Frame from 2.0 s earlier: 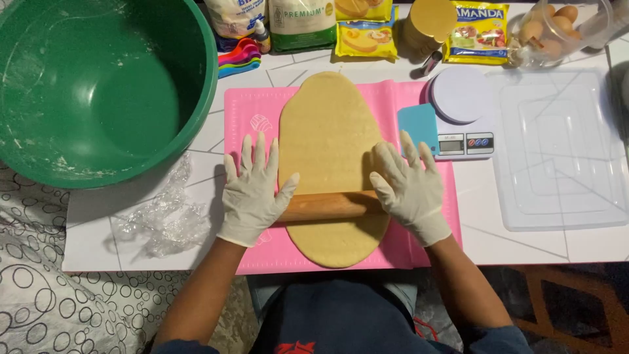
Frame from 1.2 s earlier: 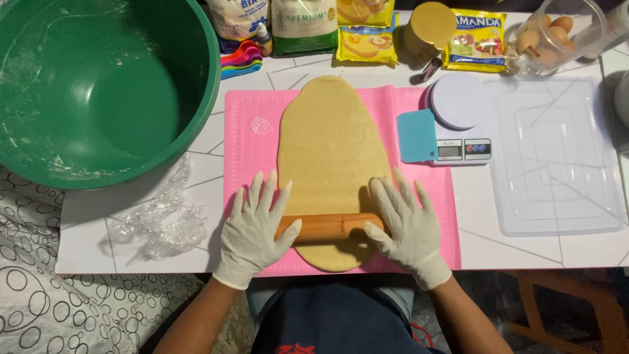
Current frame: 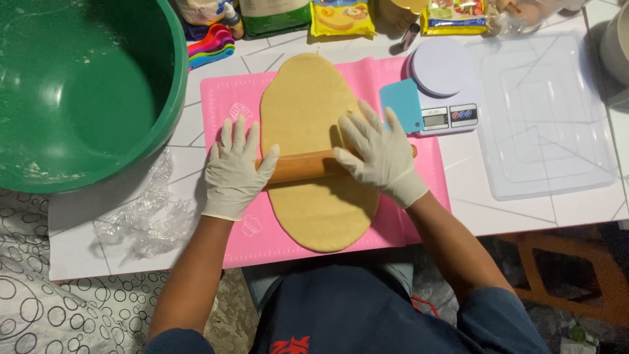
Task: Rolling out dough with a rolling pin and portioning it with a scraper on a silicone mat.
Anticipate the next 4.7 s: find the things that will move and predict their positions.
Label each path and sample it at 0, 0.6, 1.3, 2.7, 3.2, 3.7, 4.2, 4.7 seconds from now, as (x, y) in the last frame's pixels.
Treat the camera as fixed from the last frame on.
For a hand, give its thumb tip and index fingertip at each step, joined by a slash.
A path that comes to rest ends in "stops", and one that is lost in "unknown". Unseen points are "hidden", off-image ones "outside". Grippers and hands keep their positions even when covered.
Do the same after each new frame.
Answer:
wooden rolling pin: (313, 165) (313, 165) (312, 162) (310, 146) (313, 161) (313, 167) (311, 149) (310, 127)
left hand: (276, 154)/(256, 124) (280, 155)/(260, 125) (279, 154)/(261, 124) (278, 129)/(256, 102) (281, 161)/(268, 128) (285, 178)/(270, 142) (277, 166)/(264, 130) (283, 128)/(267, 90)
right hand: (334, 156)/(339, 120) (330, 159)/(340, 119) (325, 167)/(332, 113) (341, 119)/(349, 82) (344, 157)/(354, 109) (346, 168)/(356, 121) (343, 165)/(355, 115) (343, 117)/(354, 75)

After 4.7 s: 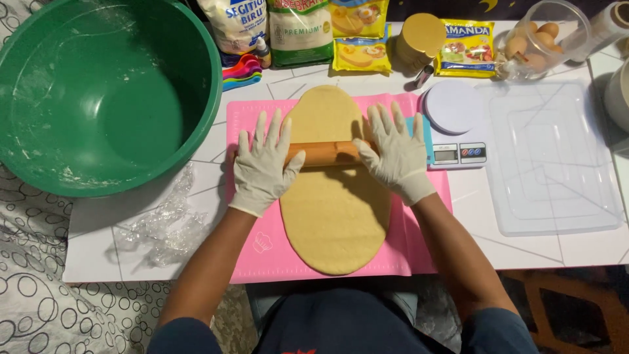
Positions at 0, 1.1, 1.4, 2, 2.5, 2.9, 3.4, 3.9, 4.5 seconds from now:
wooden rolling pin: (326, 153) (324, 127) (324, 118) (324, 108) (323, 117) (327, 149) (325, 158) (328, 179) (331, 196)
left hand: (301, 153)/(290, 118) (308, 114)/(292, 83) (306, 86)/(284, 53) (294, 69)/(284, 28) (308, 96)/(297, 79) (320, 192)/(304, 144) (308, 134)/(290, 111) (305, 166)/(293, 126) (310, 197)/(299, 157)
right hand: (358, 146)/(370, 109) (347, 106)/(357, 81) (349, 83)/(362, 58) (348, 54)/(363, 39) (338, 96)/(359, 62) (349, 169)/(361, 129) (347, 134)/(364, 104) (372, 158)/(372, 123) (359, 192)/(368, 149)

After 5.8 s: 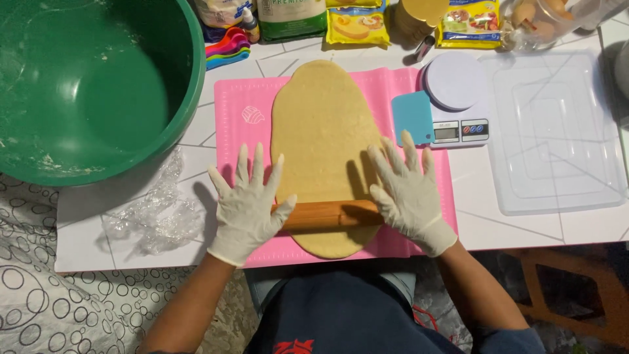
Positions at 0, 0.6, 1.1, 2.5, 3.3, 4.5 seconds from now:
wooden rolling pin: (326, 214) (328, 238) (326, 220) (324, 163) (322, 144) (318, 122)
left hand: (294, 197)/(282, 157) (289, 241)/(284, 202) (285, 201)/(267, 160) (299, 151)/(278, 112) (300, 146)/(281, 101) (306, 120)/(287, 86)
right hand: (369, 189)/(369, 148) (370, 227)/(381, 184) (369, 187)/(379, 144) (356, 141)/(369, 106) (356, 128)/(358, 90) (342, 95)/(350, 63)

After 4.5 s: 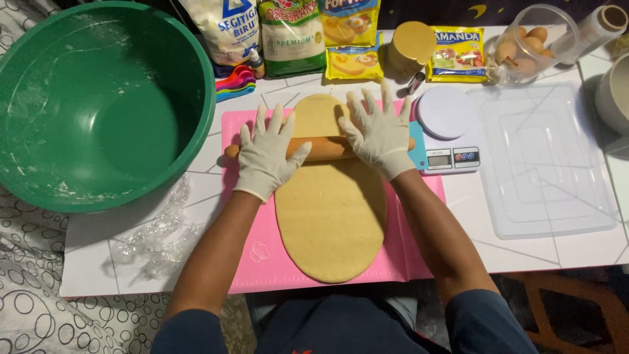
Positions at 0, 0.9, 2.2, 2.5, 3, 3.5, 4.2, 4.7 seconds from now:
wooden rolling pin: (320, 148) (319, 132) (317, 113) (319, 136) (320, 153) (324, 162) (326, 186) (327, 197)
left hand: (309, 148)/(292, 116) (304, 162)/(289, 118) (304, 133)/(284, 92) (287, 118)/(276, 107) (292, 158)/(283, 123) (295, 146)/(284, 120) (299, 171)/(288, 138) (301, 185)/(289, 151)
right hand: (342, 125)/(349, 96) (339, 138)/(351, 99) (335, 109)/(350, 72) (350, 96)/(355, 77) (341, 143)/(355, 103) (350, 137)/(358, 111) (350, 159)/(356, 126) (354, 167)/(358, 134)

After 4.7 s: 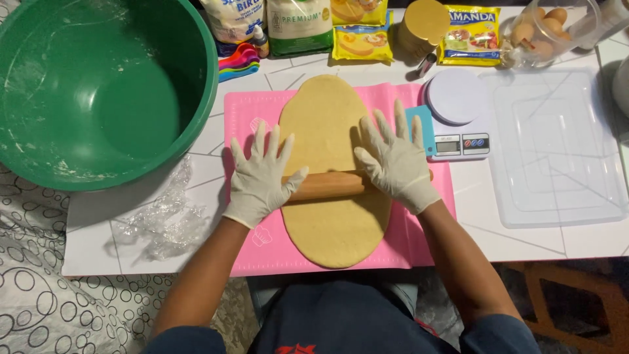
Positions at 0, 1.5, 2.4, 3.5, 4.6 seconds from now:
wooden rolling pin: (330, 185) (328, 220) (334, 251) (330, 226) (329, 189)
left hand: (304, 171)/(292, 137) (292, 197)/(281, 159) (303, 273)/(294, 219) (284, 204)/(268, 158) (299, 171)/(277, 134)
right hand: (358, 154)/(363, 120) (367, 185)/(367, 151) (378, 253)/(387, 200) (387, 188)/(390, 151) (364, 160)/(375, 128)

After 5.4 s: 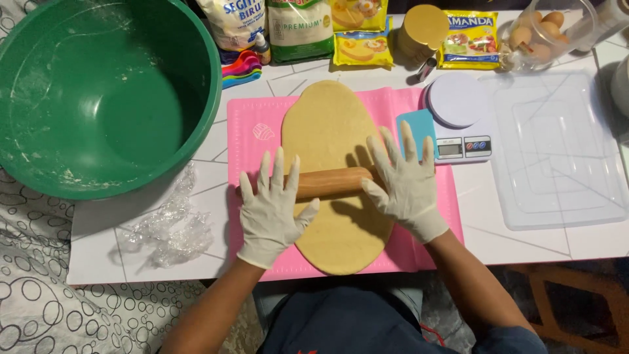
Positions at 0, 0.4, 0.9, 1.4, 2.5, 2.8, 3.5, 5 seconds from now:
wooden rolling pin: (333, 182) (334, 158) (332, 148) (330, 139) (328, 110) (327, 103) (325, 88) (330, 136)
left hand: (316, 201)/(297, 157) (316, 156)/(297, 115) (309, 148)/(290, 115) (317, 157)/(303, 112) (306, 134)/(292, 92) (310, 115)/(293, 74) (305, 82)/(289, 53) (302, 123)/(289, 106)
right hand: (361, 181)/(368, 137) (358, 136)/(368, 104) (353, 131)/(370, 94) (355, 131)/(367, 94) (359, 117)/(371, 82) (351, 102)/(370, 68) (340, 81)/(364, 56) (357, 116)/(369, 85)

